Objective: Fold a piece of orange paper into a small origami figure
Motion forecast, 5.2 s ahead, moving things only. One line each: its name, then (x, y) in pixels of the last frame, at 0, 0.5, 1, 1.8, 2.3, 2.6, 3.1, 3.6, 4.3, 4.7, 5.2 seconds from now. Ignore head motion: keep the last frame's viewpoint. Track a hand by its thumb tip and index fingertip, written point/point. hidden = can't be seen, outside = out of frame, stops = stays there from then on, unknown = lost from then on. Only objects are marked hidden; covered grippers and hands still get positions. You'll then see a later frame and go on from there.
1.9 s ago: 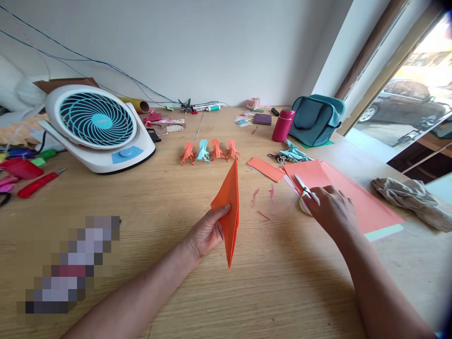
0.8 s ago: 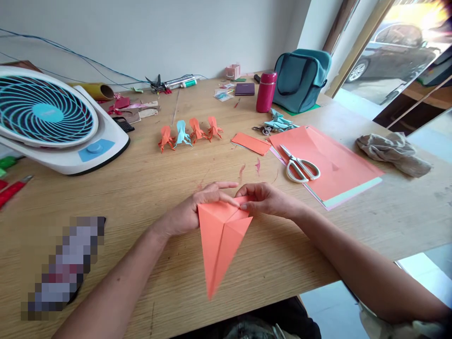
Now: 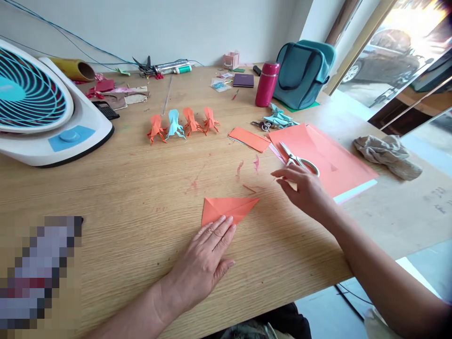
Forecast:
folded orange origami paper: (226, 211) (226, 211) (226, 211) (226, 211) (226, 211) (224, 216) (215, 222) (215, 208) (203, 213) (210, 217) (218, 218)
thin orange paper strip: (249, 189) (247, 193) (262, 169) hidden hidden hidden hidden hidden hidden hidden hidden
left hand: (233, 258)/(237, 228) (216, 240)/(225, 229) (216, 242)/(226, 229) (220, 247)/(227, 228) (225, 251)/(229, 231) (208, 231)/(217, 227) (194, 218)/(203, 213) (152, 205)/(184, 198) (188, 212)/(186, 206) (183, 212)/(182, 205) (190, 214)/(189, 208)
right hand: (278, 177)/(270, 177) (255, 191)/(256, 195) (271, 169)/(272, 172) unknown

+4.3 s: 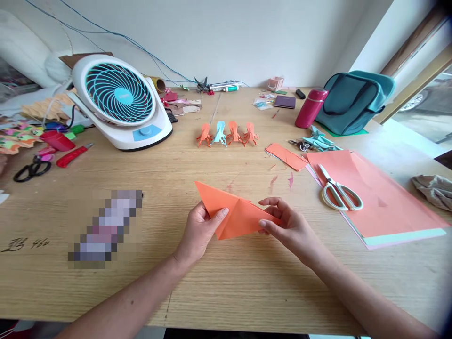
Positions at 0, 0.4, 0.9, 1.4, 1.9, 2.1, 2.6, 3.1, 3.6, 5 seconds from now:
folded orange origami paper: (234, 215) (239, 220) (246, 223) (238, 222) (255, 235) (257, 236) stops
left hand: (228, 209)/(224, 203) (225, 206)/(222, 201) (229, 210)/(227, 205) (225, 208)/(216, 188) (238, 230)/(249, 224) (240, 234)/(249, 224) (246, 237)/(249, 221) (245, 238)/(251, 219) (249, 246)/(252, 223) (251, 251)/(252, 228)
right hand: (261, 217)/(261, 206) (268, 217)/(267, 205) (271, 213)/(270, 206) (267, 219)/(266, 212) (271, 215)/(268, 211) (271, 214)/(269, 203) (271, 216)/(276, 190) (269, 219)/(268, 207) (268, 219)/(266, 210) (266, 224)/(262, 211)

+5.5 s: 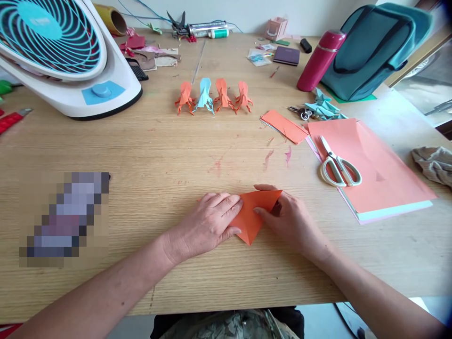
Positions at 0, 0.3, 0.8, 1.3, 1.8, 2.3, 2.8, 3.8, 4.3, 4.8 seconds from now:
left hand: (242, 231)/(243, 205) (242, 231)/(243, 206) (240, 229)/(243, 208) (241, 229)/(243, 209) (238, 227)/(248, 208) (237, 227)/(246, 208) (238, 228)/(246, 209) (238, 228)/(249, 209) (238, 227)/(251, 213) (236, 226)/(251, 213)
right hand: (259, 207)/(255, 192) (261, 208)/(249, 196) (265, 221)/(248, 211) (269, 224)/(249, 214) (272, 222)/(249, 214) (272, 224)/(250, 214) (271, 225)/(248, 214) (271, 223)/(248, 206) stops

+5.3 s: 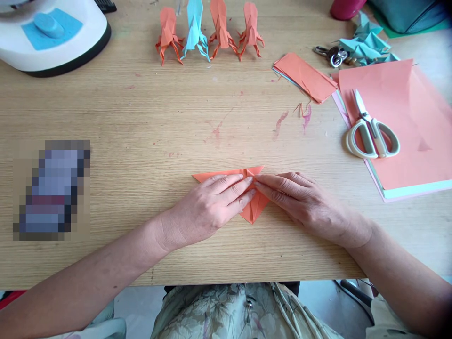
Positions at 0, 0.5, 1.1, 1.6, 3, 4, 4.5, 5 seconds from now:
folded orange origami paper: (250, 194) (250, 194) (248, 194) (250, 196) (250, 193) (251, 194) (250, 195) (243, 187)
left hand: (236, 203)/(255, 193) (237, 205)/(254, 193) (237, 204)/(254, 193) (237, 204)/(255, 193) (233, 201)/(252, 193) (243, 211)/(255, 186) (243, 216)/(253, 190) (243, 225)/(256, 212)
right hand: (278, 201)/(254, 181) (274, 199)/(252, 181) (268, 193)/(245, 173) (267, 190)/(246, 172) (265, 193)/(251, 181) (286, 209)/(270, 192) (278, 203)/(255, 192) (276, 206)/(254, 194)

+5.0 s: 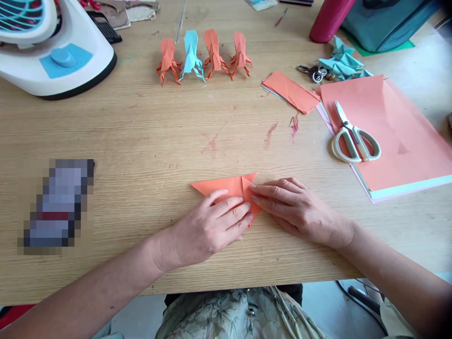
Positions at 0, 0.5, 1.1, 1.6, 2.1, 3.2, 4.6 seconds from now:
folded orange origami paper: (239, 194) (237, 194) (234, 200) (234, 205) (243, 216) (245, 217) (266, 230)
left hand: (239, 230)/(252, 218) (241, 234)/(252, 228) (213, 185)/(211, 188) (213, 190)/(213, 201) (221, 202)/(237, 203) (221, 202)/(228, 211) (248, 229)/(258, 231)
right hand: (270, 211)/(249, 201) (270, 212)/(248, 203) (263, 217)/(246, 202) (271, 209)/(247, 198) (272, 207)/(251, 202) (266, 207)/(251, 192) (270, 199)/(253, 188)

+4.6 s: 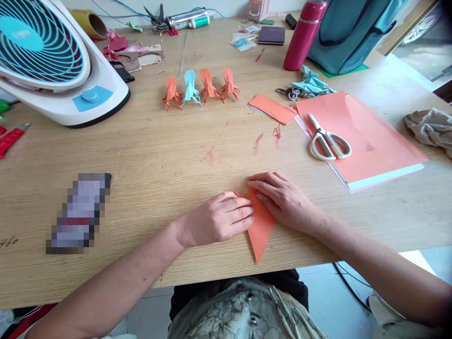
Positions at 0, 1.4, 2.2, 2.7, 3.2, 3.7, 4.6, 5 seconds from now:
folded orange origami paper: (258, 221) (263, 203) (262, 224) (262, 224) (263, 217) (261, 214) stops
left hand: (243, 221)/(253, 223) (255, 238)/(262, 224) (237, 225)/(255, 221) (249, 220)/(247, 224) (244, 223)/(249, 227) (248, 231)/(248, 231) (242, 226)/(261, 220) (244, 228)/(267, 218)
right hand: (260, 195)/(246, 186) (266, 243)/(255, 214) (262, 271)/(249, 253) (267, 264)/(252, 253) (276, 229)/(275, 234) (276, 217)/(276, 220) (280, 215)/(271, 211) (282, 221)/(272, 208)

